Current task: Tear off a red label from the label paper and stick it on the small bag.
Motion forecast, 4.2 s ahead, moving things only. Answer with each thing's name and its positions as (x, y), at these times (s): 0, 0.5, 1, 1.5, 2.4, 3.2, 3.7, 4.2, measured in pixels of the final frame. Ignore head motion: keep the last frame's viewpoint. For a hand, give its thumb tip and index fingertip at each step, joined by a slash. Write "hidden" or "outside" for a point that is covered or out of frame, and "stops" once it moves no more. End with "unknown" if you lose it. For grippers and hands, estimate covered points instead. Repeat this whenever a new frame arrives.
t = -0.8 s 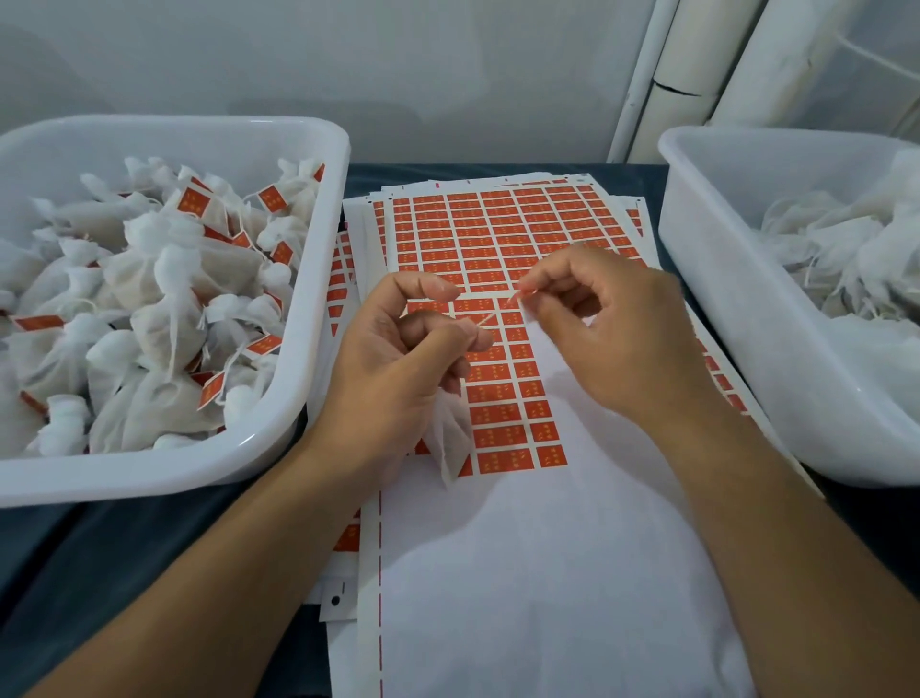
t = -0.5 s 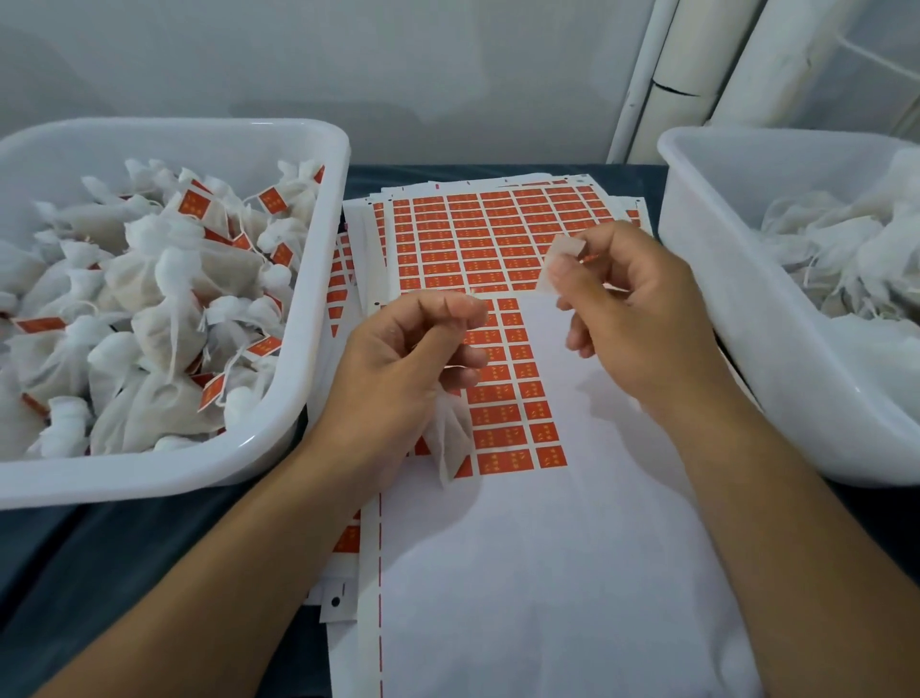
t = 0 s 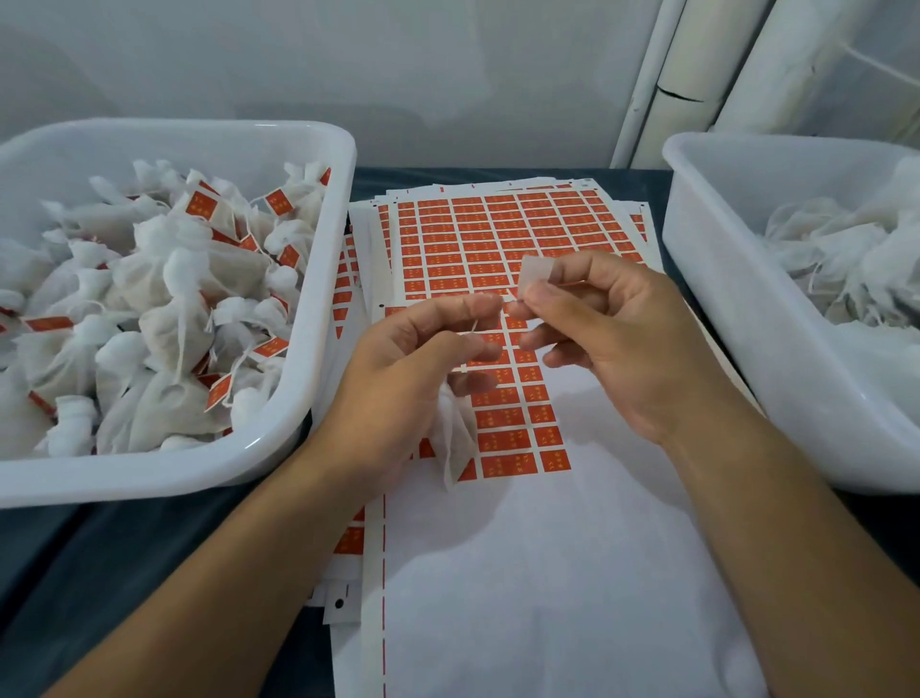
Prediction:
red label: (535, 278) (504, 321) (494, 331) (491, 320) (488, 307) (475, 323) (477, 326) (479, 329)
left hand: (475, 326)/(505, 308) (452, 297)/(500, 299) (473, 309)/(514, 307) (475, 314)/(500, 304) (471, 319)/(499, 294) (487, 352)/(509, 289) (471, 319)/(520, 300) (462, 303)/(491, 270)
right hand: (529, 282)/(525, 276) (513, 304)/(504, 298) (495, 327)/(515, 320) (482, 322)/(503, 299) (505, 296)/(506, 306) (482, 318)/(489, 333) (479, 319)/(507, 337) (482, 323)/(486, 312)

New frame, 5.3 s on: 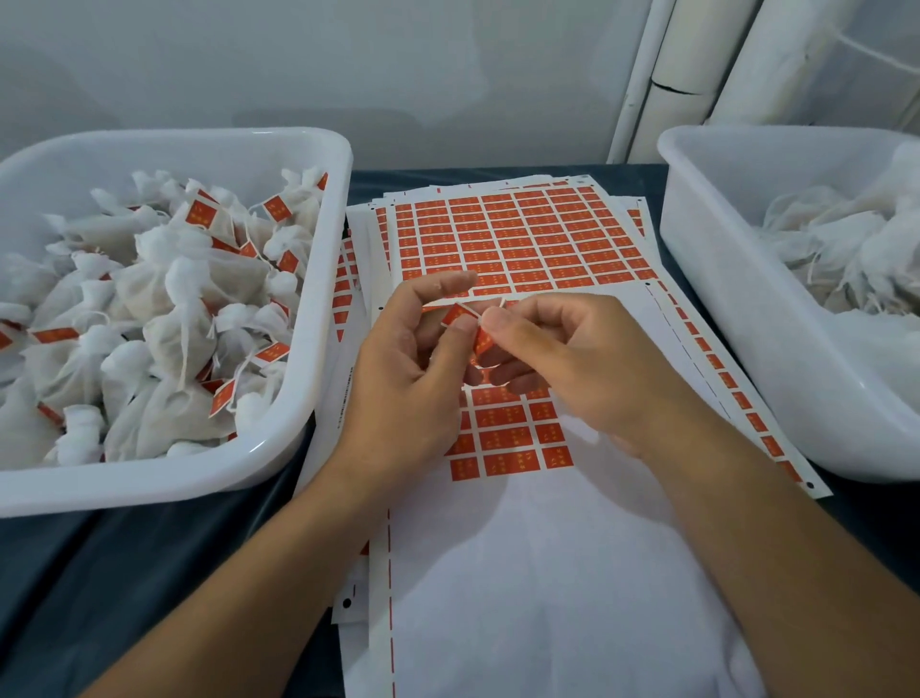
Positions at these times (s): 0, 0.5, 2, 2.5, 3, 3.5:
small white cloth bag: hidden (445, 361) (431, 352) (497, 399) (485, 377) (185, 252)
red label: (463, 321) (465, 315) (484, 315) (521, 308) (518, 378) (218, 205)
left hand: (470, 307)/(474, 274) (493, 320)/(482, 267) (476, 317)/(476, 328) (507, 345)/(506, 335) (505, 350)/(506, 335) (205, 169)/(171, 142)
right hand: (490, 308)/(475, 327) (490, 307)/(480, 317) (489, 304)/(491, 274) (517, 282)/(516, 283) (584, 233)/(511, 277) (560, 259)/(515, 303)

